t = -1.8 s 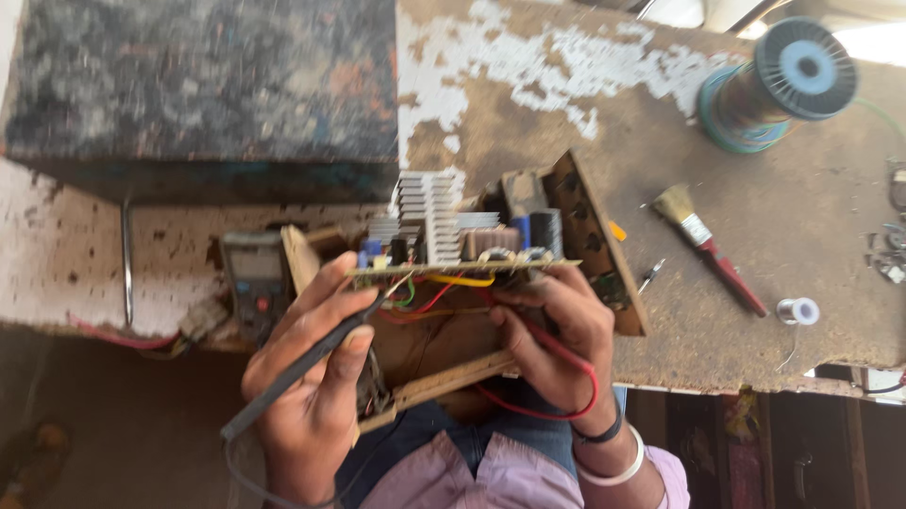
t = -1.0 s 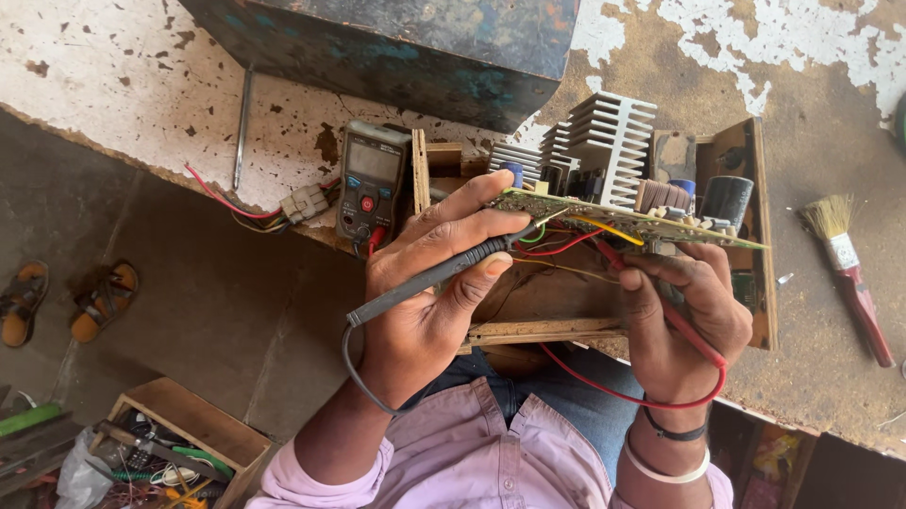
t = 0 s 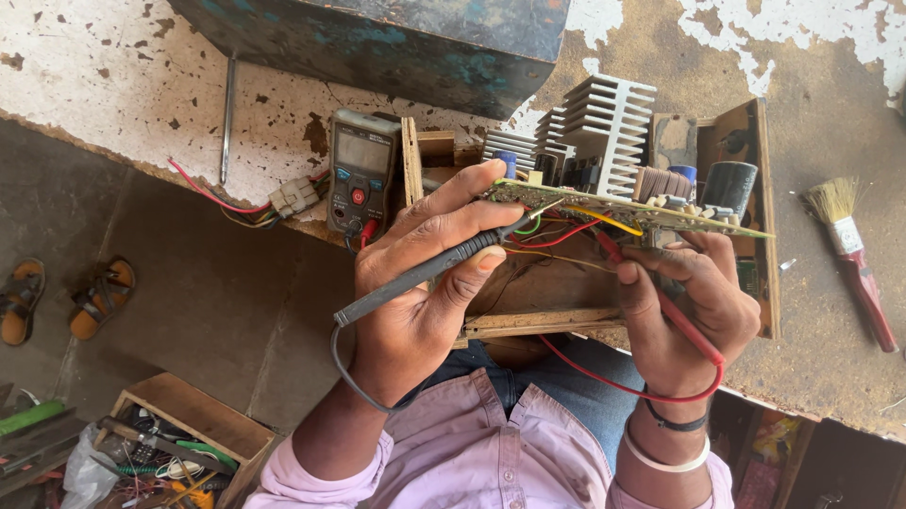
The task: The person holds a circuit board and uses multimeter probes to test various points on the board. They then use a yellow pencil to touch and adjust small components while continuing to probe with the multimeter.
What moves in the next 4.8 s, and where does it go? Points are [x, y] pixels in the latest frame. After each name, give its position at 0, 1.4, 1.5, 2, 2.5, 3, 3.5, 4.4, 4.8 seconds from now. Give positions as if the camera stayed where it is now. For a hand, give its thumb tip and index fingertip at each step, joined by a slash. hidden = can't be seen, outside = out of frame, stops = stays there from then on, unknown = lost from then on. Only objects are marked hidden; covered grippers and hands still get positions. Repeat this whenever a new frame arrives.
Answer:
circuit board with heatsinks: [626, 187] [627, 185] [627, 186] [627, 185] [635, 187] [644, 187] [629, 184] stops
red multimeter probe: [662, 300] [664, 300] [664, 300] [663, 299] [669, 304] [666, 300] [666, 311] [665, 322] [655, 308]
right hand: [617, 260]/[638, 252] [619, 259]/[635, 250] [618, 259]/[634, 251] [618, 260]/[635, 252] [630, 270]/[651, 256] [628, 263]/[646, 252] [630, 270]/[639, 253] [603, 263]/[629, 253] [623, 286]/[616, 246]

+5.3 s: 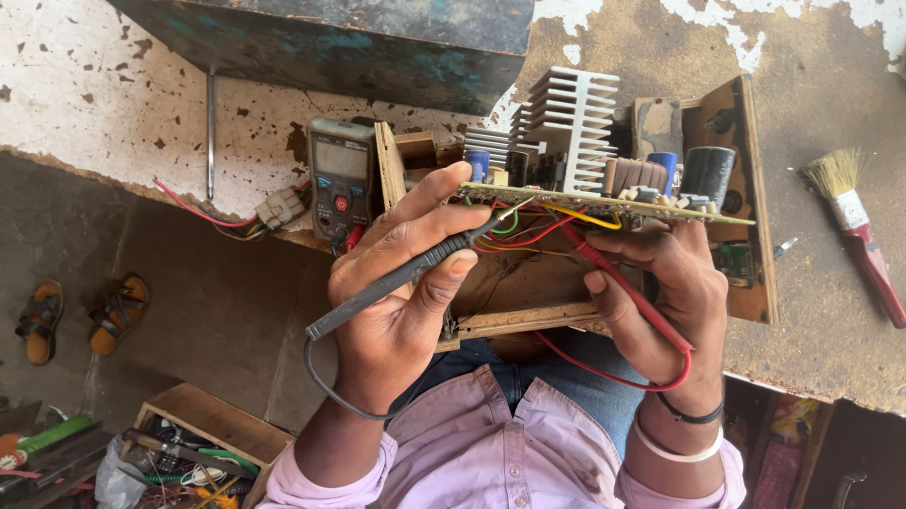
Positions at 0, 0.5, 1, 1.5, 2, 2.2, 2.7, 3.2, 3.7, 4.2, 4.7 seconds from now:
red multimeter probe: [627, 288] [628, 284] [636, 289] [635, 295] [641, 283] [645, 297] [634, 297] [630, 288] stops
right hand: [589, 274]/[600, 235] [593, 268]/[601, 237] [606, 272]/[611, 242] [608, 275]/[610, 240] [608, 272]/[614, 238] [615, 278]/[619, 240] [611, 294]/[608, 249] [607, 284]/[604, 241] [602, 280]/[603, 237] stops

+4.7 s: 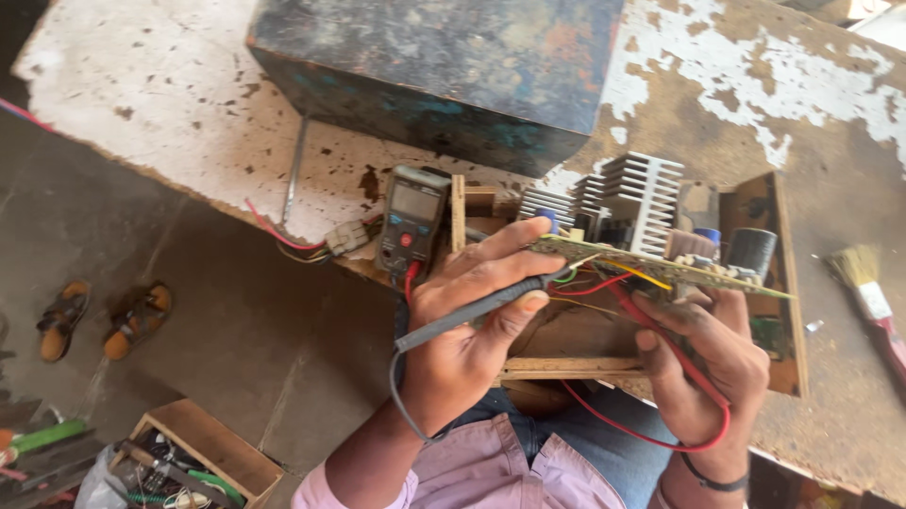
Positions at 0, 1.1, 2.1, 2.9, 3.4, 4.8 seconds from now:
red multimeter probe: [670, 345] [671, 348] [744, 380] [704, 364] [700, 365] [691, 359]
right hand: [639, 334]/[649, 297] [639, 337]/[651, 297] [729, 369]/[718, 345] [687, 336]/[684, 320] [685, 340]/[680, 320] [677, 340]/[667, 319]

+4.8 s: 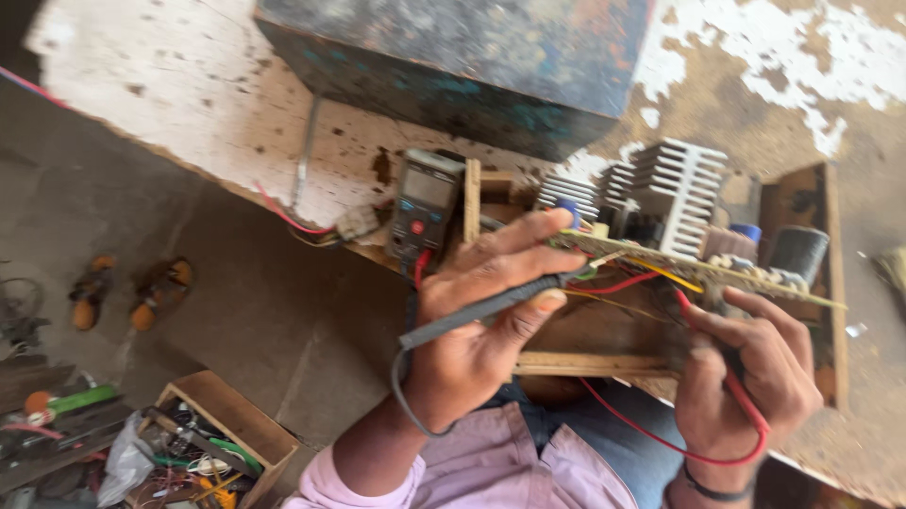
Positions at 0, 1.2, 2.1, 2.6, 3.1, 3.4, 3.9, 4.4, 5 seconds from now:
circuit board with heatsinks: [694, 246] [678, 243] [676, 242] [674, 245] [640, 243] [640, 242] [647, 247] [682, 245] [674, 240]
black multimeter probe: [495, 304] [489, 296] [487, 293] [490, 296] [476, 298] [486, 295] [481, 306] [492, 303] [491, 295]
red multimeter probe: [721, 362] [719, 361] [720, 368] [715, 367] [719, 365] [727, 372] [733, 376] [731, 376] [725, 365]
left hand: [559, 293]/[565, 261] [558, 293]/[554, 251] [558, 289]/[551, 254] [561, 293]/[556, 251] [543, 288]/[530, 255] [538, 291]/[524, 257] [545, 298]/[534, 263] [563, 292]/[567, 254] [562, 288]/[557, 248]
right hand: [706, 341]/[695, 319] [701, 338]/[697, 313] [704, 338]/[698, 327] [703, 340]/[695, 320] [707, 340]/[706, 318] [712, 340]/[719, 324] [718, 353]/[724, 335] [717, 345]/[713, 323] [715, 341]/[711, 319]

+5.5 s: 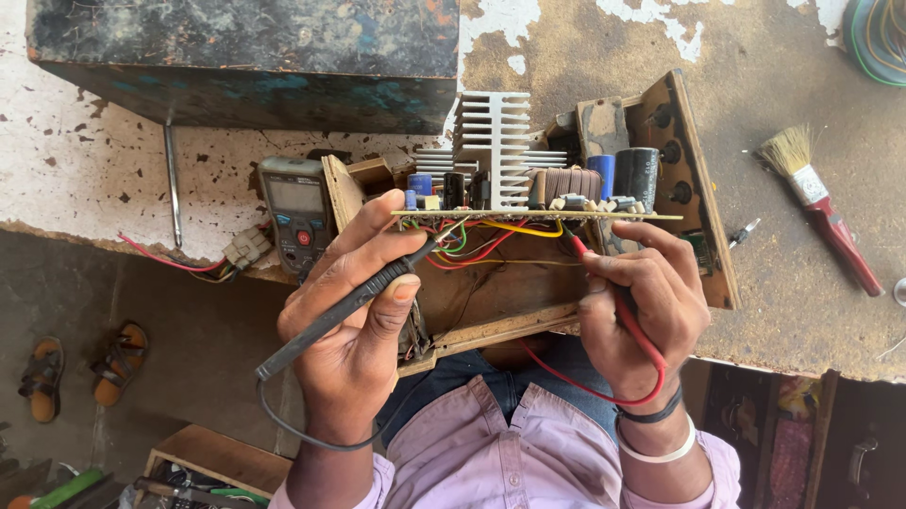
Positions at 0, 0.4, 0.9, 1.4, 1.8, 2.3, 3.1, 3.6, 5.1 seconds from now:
red multimeter probe: [616, 300] [626, 310] [623, 304] [624, 301] [623, 300] [634, 310] stops
right hand: [606, 283]/[595, 260] [612, 269]/[601, 261] [609, 276]/[600, 262] [609, 272]/[602, 260] [609, 272]/[600, 260] [617, 273]/[613, 270] [615, 269]/[610, 266] [619, 268]/[615, 263] [609, 274]/[608, 267]

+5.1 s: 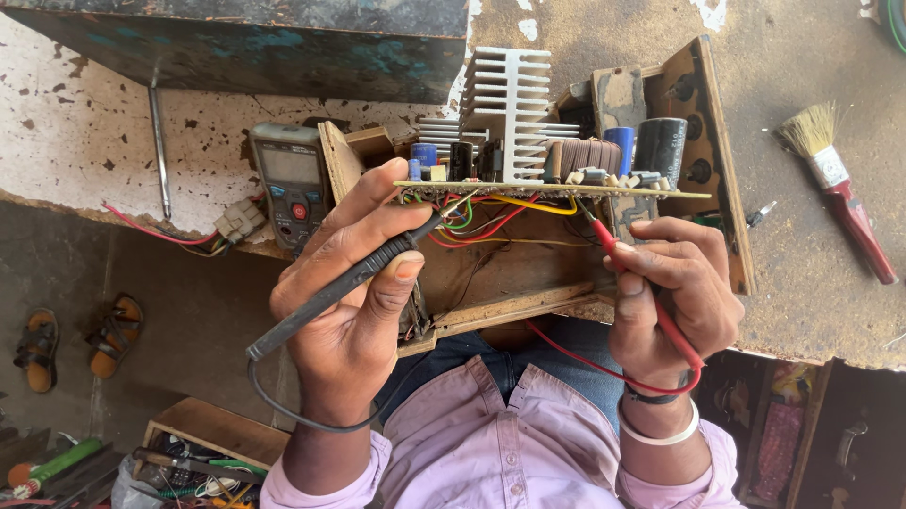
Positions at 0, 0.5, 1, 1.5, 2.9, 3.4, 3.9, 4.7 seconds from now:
red multimeter probe: [647, 291] [647, 290] [638, 290] [633, 294] [627, 293] [629, 293] [634, 294] [615, 302]
right hand: [624, 257]/[623, 250] [624, 251]/[622, 246] [618, 254]/[616, 247] [593, 241]/[621, 246] [599, 242]/[604, 228] [601, 240]/[600, 220] [599, 242]/[601, 221] [588, 246]/[593, 233]

